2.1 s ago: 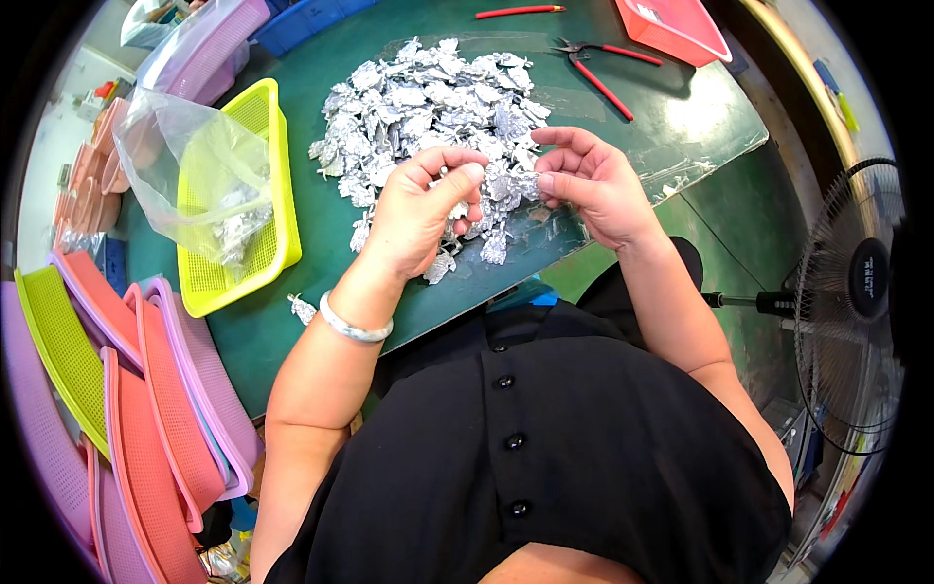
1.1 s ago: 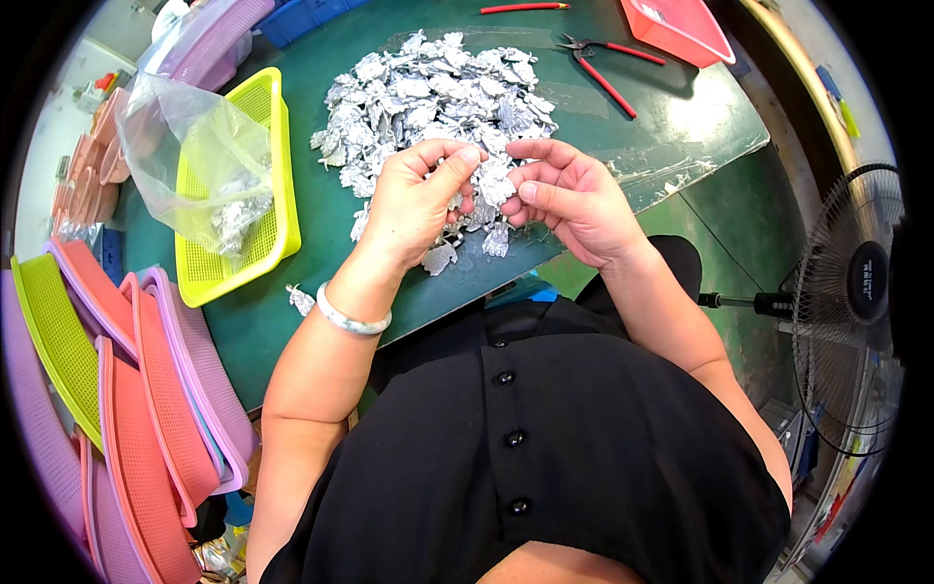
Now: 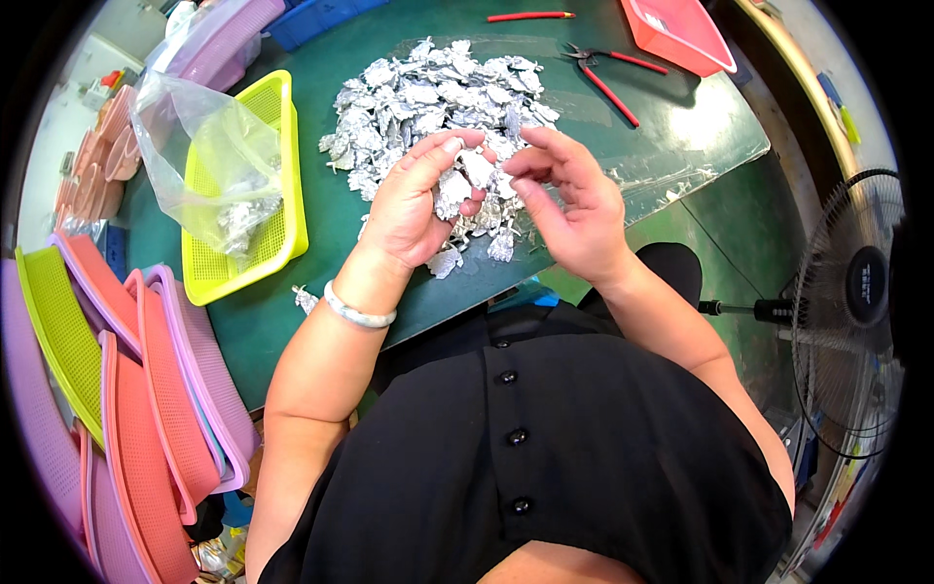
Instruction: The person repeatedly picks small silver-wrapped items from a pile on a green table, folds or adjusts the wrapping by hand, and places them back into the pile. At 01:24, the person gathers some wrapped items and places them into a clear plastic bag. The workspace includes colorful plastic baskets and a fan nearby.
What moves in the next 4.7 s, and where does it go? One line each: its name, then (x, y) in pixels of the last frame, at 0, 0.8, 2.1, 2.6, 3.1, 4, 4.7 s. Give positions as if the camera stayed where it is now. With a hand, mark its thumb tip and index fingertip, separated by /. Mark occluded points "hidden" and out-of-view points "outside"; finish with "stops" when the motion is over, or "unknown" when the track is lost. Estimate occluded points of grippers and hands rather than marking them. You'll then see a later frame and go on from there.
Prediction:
handful of silver pieces: (451, 196) (447, 197) hidden (452, 199) (454, 204) (344, 135) hidden
small silver piece: (476, 168) (453, 187) hidden hidden hidden hidden hidden
small silver piece: hidden (518, 186) (495, 172) (479, 164) (484, 179) hidden hidden
left hand: (449, 143)/(477, 138) (453, 152)/(461, 139) (481, 165)/(478, 158) (464, 146)/(480, 138) (468, 156)/(485, 151) (354, 71)/(362, 52) (184, 95)/(175, 104)
right hand: (519, 185)/(524, 133) (537, 195)/(525, 149) (515, 180)/(520, 125) (505, 185)/(507, 131) (513, 183)/(510, 131) (553, 160)/(550, 131) (544, 165)/(542, 136)

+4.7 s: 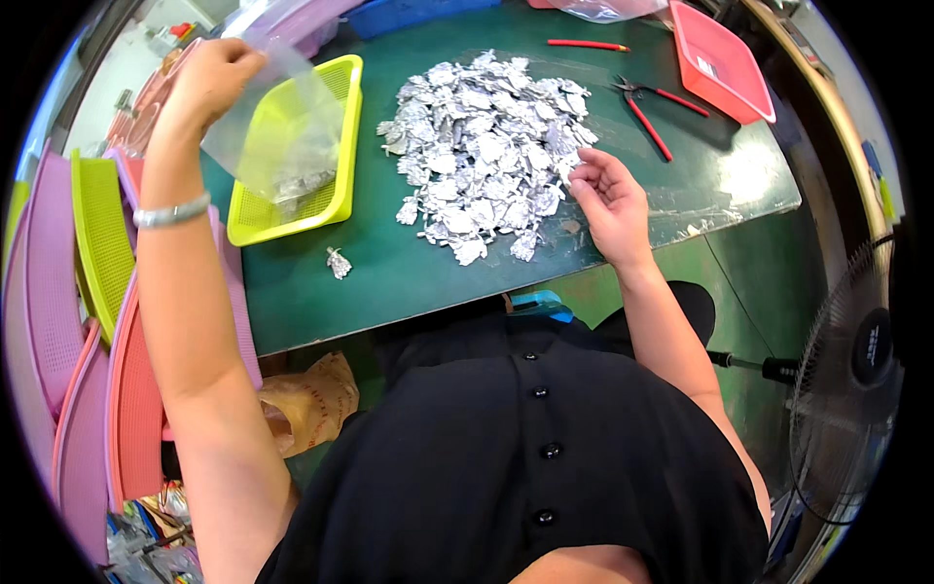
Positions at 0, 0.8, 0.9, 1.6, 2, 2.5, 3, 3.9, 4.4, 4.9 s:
small silver piece: (571, 166) (519, 160) (511, 172) (504, 179) (482, 184) (473, 181) hidden hidden (469, 184) hidden
small silver piece: hidden hidden hidden hidden hidden (538, 171) (516, 182) (497, 171) (489, 169) (467, 200)
left hand: (263, 58)/(252, 64) (499, 146)/(508, 143) (497, 150)/(507, 150) (486, 159)/(505, 152) (468, 150)/(492, 141) (477, 158)/(491, 142) (492, 164)/(503, 164) (481, 156)/(503, 149) (462, 144)/(491, 143) (482, 162)/(495, 154)
right hand: (576, 182)/(578, 154) (532, 179)/(537, 123) (520, 194)/(521, 131) (523, 196)/(526, 144) (567, 176)/(566, 141) (562, 179)/(534, 142) (537, 179)/(532, 146) (515, 194)/(507, 146) (591, 172)/(588, 136) (590, 179)/(592, 148)

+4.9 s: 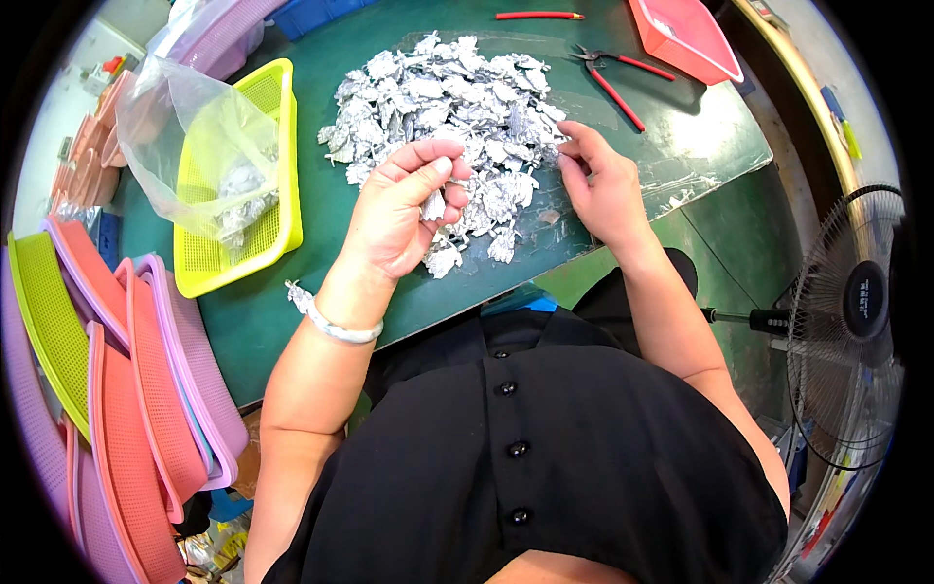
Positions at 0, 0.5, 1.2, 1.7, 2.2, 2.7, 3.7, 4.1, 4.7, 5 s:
small silver piece: (553, 152) (483, 199) (480, 193) (476, 189) (426, 204) hidden hidden hidden hidden hidden
small silver piece: hidden hidden hidden hidden (506, 201) (487, 193) (467, 178) (452, 180) hidden hidden
small silver piece: (501, 247) (501, 247) (501, 247) (501, 247) (501, 247) (501, 247) (501, 247) (506, 245) (522, 234) (500, 225)
left hand: (445, 159)/(458, 148) (465, 164)/(476, 171) (458, 163)/(473, 161) (456, 166)/(473, 151) (433, 149)/(443, 138) (476, 176)/(480, 171) (431, 151)/(460, 141) (424, 148)/(454, 144) (467, 176)/(476, 169) (495, 202)/(498, 193)
right hand: (564, 161)/(563, 127) (508, 194)/(490, 164) (507, 194)/(492, 164) (508, 190)/(501, 146) (511, 216)/(500, 162) (502, 203)/(501, 148) (511, 241)/(513, 175) (516, 250)/(515, 183) (532, 253)/(527, 187) (519, 230)/(520, 159)

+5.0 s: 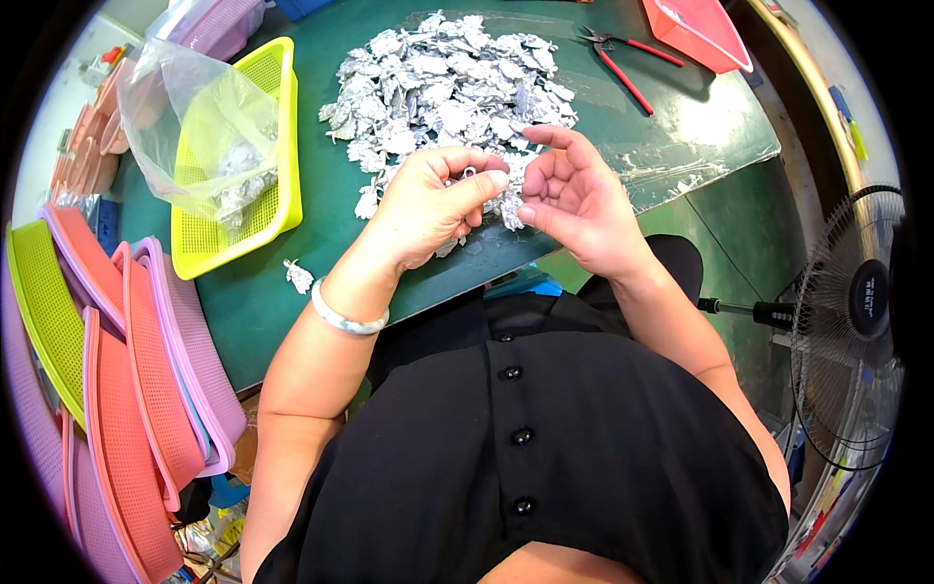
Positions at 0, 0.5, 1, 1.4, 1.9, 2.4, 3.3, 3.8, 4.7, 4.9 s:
small silver piece: (506, 201) (494, 187) (486, 164) (472, 157) (460, 178) hidden hidden hidden hidden hidden
small silver piece: hidden hidden hidden hidden (524, 167) (496, 190) (486, 170) (489, 166) (450, 123) hidden
right hand: (526, 209)/(528, 136) (523, 190)/(515, 140) (515, 182)/(509, 130) (534, 180)/(527, 129) (538, 163)/(540, 124) (518, 175)/(507, 135) (506, 187)/(487, 146) (508, 177)/(506, 131) (516, 174)/(511, 129) (535, 170)/(525, 133)

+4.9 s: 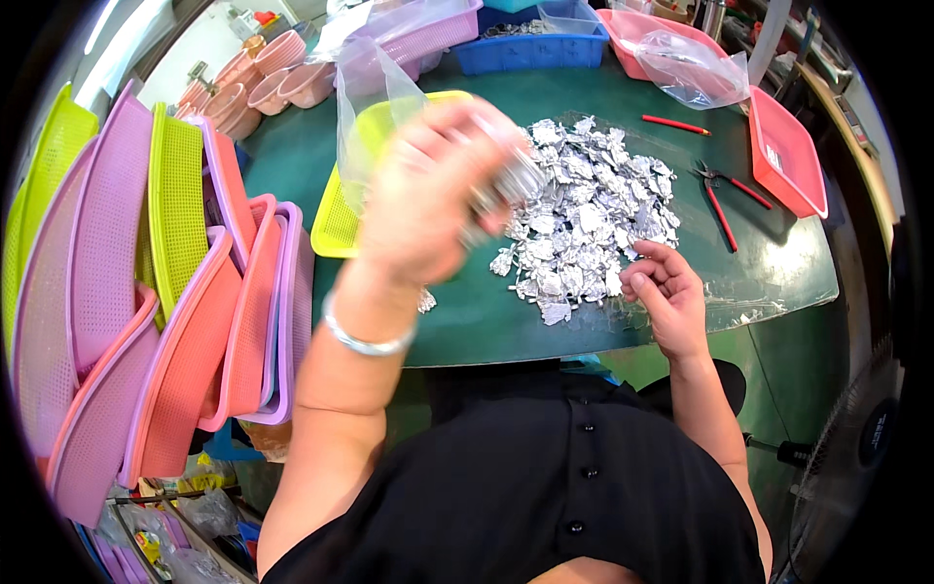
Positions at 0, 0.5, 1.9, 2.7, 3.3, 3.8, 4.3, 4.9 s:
clear plastic bag: (374, 109) (369, 153) (376, 157) stops
small silver piece: hidden (628, 276) (603, 250) (595, 260) (596, 260) (577, 251) (544, 237) hidden
left hand: (501, 129)/(507, 139) (356, 92)/(348, 99) (582, 229)/(589, 235) (581, 232)/(590, 234) (584, 236)/(590, 232) (564, 220)/(579, 212) (546, 202)/(558, 197) (566, 211)/(571, 204)
right hand: (636, 277)/(637, 246) (642, 279)/(643, 249) (621, 267)/(615, 236) (621, 262)/(608, 245) (613, 268)/(618, 238) (617, 259)/(623, 219) (597, 236)/(605, 193) (593, 243)/(605, 193)

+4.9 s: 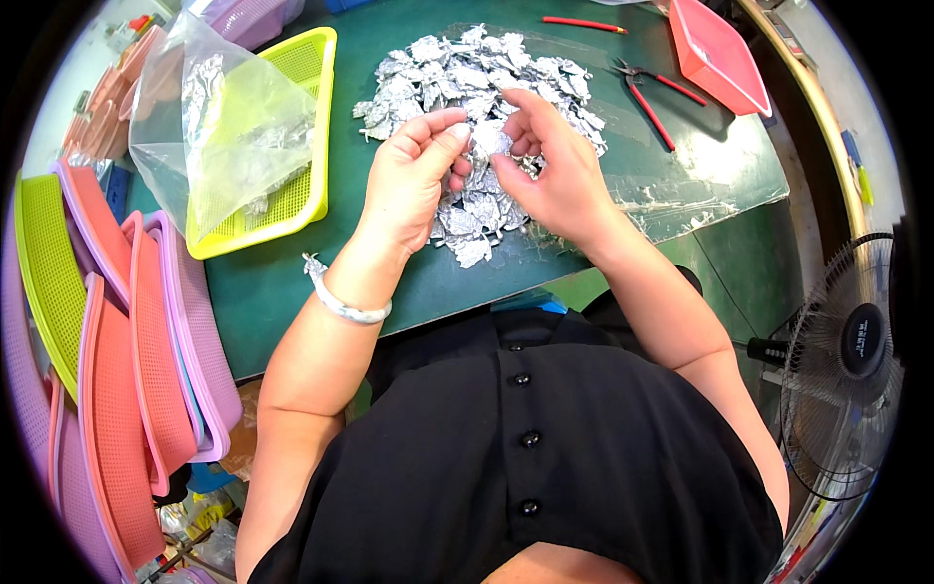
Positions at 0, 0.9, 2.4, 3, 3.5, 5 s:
small silver piece: (489, 140) (483, 162) hidden hidden hidden hidden
small silver piece: hidden hidden (488, 152) (495, 162) (496, 164) (463, 190)
left hand: (461, 130)/(467, 121) (465, 135)/(480, 117) (471, 148)/(479, 137) (481, 154)/(474, 146) (482, 152)/(477, 150) (479, 137)/(487, 145)
right hand: (502, 162)/(508, 100) (513, 179)/(512, 120) (526, 137)/(494, 95) (523, 169)/(514, 124) (521, 169)/(515, 125) (514, 174)/(516, 117)

